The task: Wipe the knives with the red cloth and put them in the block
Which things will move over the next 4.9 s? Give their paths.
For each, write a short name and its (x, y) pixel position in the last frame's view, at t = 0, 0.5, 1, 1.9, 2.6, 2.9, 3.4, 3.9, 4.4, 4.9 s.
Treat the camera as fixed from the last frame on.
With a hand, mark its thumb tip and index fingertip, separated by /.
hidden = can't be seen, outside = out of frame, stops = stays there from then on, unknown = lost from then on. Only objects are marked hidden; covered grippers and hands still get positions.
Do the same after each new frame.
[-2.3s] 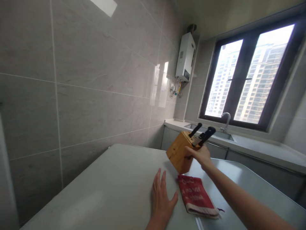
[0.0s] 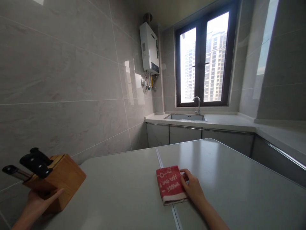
red cloth with white lettering: (171, 185) (171, 185) (172, 185) outside (58, 211) stops
right hand: (182, 176)/(180, 173) (178, 182)/(175, 182) (179, 182)/(175, 181) (178, 182)/(175, 181) (165, 213)/(159, 192) (156, 197)/(154, 192) (160, 196)/(156, 193) (159, 198)/(156, 191) (160, 195)/(157, 192) (160, 194)/(158, 192)

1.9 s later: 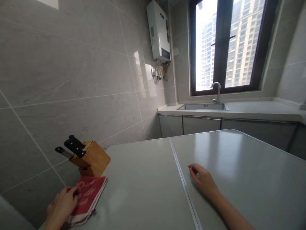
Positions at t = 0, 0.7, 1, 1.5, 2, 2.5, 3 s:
red cloth with white lettering: (87, 198) (94, 182) stops
left hand: (74, 192)/(78, 190) (169, 182)/(168, 171) (168, 184)/(168, 173) (169, 182)/(169, 165) (170, 180)/(172, 173) stops
right hand: (191, 170)/(189, 169) (178, 195)/(172, 177) (170, 180)/(168, 177) (173, 180)/(170, 178) (172, 182)/(169, 176) (173, 179)/(171, 177) (173, 179)/(171, 177)

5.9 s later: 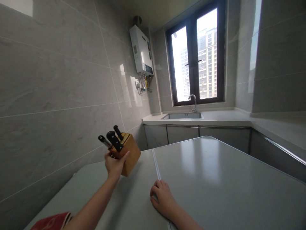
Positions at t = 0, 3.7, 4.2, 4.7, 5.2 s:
wooden knife block: (128, 154) (168, 161) (167, 158) stops
red cloth with white lettering: (52, 222) (149, 206) (150, 210) stops
black-handled knife with steel end cap: (106, 142) (158, 143) stops
left hand: (133, 151)/(120, 151) (141, 187)/(140, 190) (141, 191)/(139, 192) stops
right hand: (153, 198)/(151, 195) (160, 185)/(155, 175) (167, 177)/(166, 164) (168, 176)/(168, 161) (170, 176)/(168, 161)

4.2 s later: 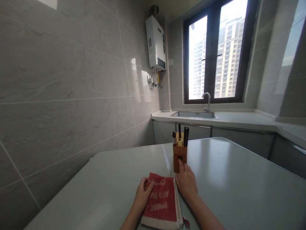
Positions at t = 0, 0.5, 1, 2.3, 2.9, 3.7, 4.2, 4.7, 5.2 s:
red cloth with white lettering: (162, 201) (161, 201) (161, 200) (161, 201) (161, 201) (161, 200) (161, 196) stops
left hand: (155, 181)/(153, 183) (154, 182)/(152, 183) (154, 181)/(152, 183) (154, 182)/(153, 183) (155, 182)/(153, 183) (154, 182)/(152, 183) (152, 179)/(150, 179) (147, 180)/(148, 178) (154, 187)/(157, 184)
right hand: (180, 173)/(180, 159) (181, 172)/(181, 157) (182, 172)/(181, 158) (179, 173)/(178, 159) (179, 175)/(177, 159) (176, 170)/(174, 163) (170, 177)/(172, 178) (174, 173)/(172, 169) (167, 189)/(170, 183)

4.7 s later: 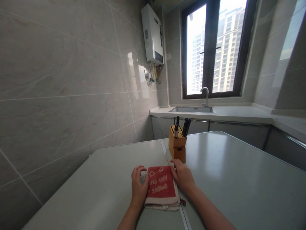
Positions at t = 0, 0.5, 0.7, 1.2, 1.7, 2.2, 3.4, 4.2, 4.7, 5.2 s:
black-handled knife with steel end cap: (176, 130) (176, 130) (176, 130) (176, 130) (177, 129) (177, 127) (153, 171) (149, 167) (148, 167) (143, 165)
left hand: (147, 174)/(147, 171) (153, 180)/(156, 177) (155, 180)/(157, 178) (155, 180)/(156, 180) (155, 180)/(156, 181) (155, 180)/(156, 181) (150, 172)/(153, 179) (151, 175)/(151, 179) (151, 174)/(151, 176) (146, 171)/(147, 172)
right hand: (173, 166)/(171, 162) (166, 181)/(169, 175) (166, 179)/(164, 172) (172, 165)/(169, 159) (168, 137)/(170, 128) (171, 130)/(168, 115) (153, 196)/(150, 194) (151, 200)/(150, 200) (150, 195)/(148, 194) (154, 188)/(151, 187)

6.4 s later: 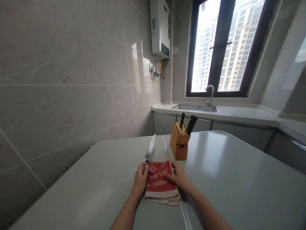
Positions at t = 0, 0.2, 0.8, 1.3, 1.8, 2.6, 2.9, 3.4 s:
red cloth with white lettering: (162, 181) (163, 181) (164, 180) (165, 182) (165, 182) (164, 182) (166, 182) (169, 179)
black-handled knife with steel end cap: (149, 155) (149, 154) (160, 158) (168, 168) (170, 169) (170, 169) (169, 169) (164, 169)
left hand: (149, 165)/(149, 165) (149, 166)/(149, 164) (156, 170)/(157, 168) (161, 179)/(160, 178) (161, 179)/(160, 179) (160, 177)/(160, 178) (153, 167)/(155, 172) (157, 172)/(155, 173)
right hand: (166, 173)/(166, 165) (169, 172)/(168, 168) (168, 169)/(166, 159) (165, 171)/(164, 168) (163, 173)/(164, 169) (163, 170)/(163, 168) (167, 166)/(167, 169) (176, 160)/(177, 163)

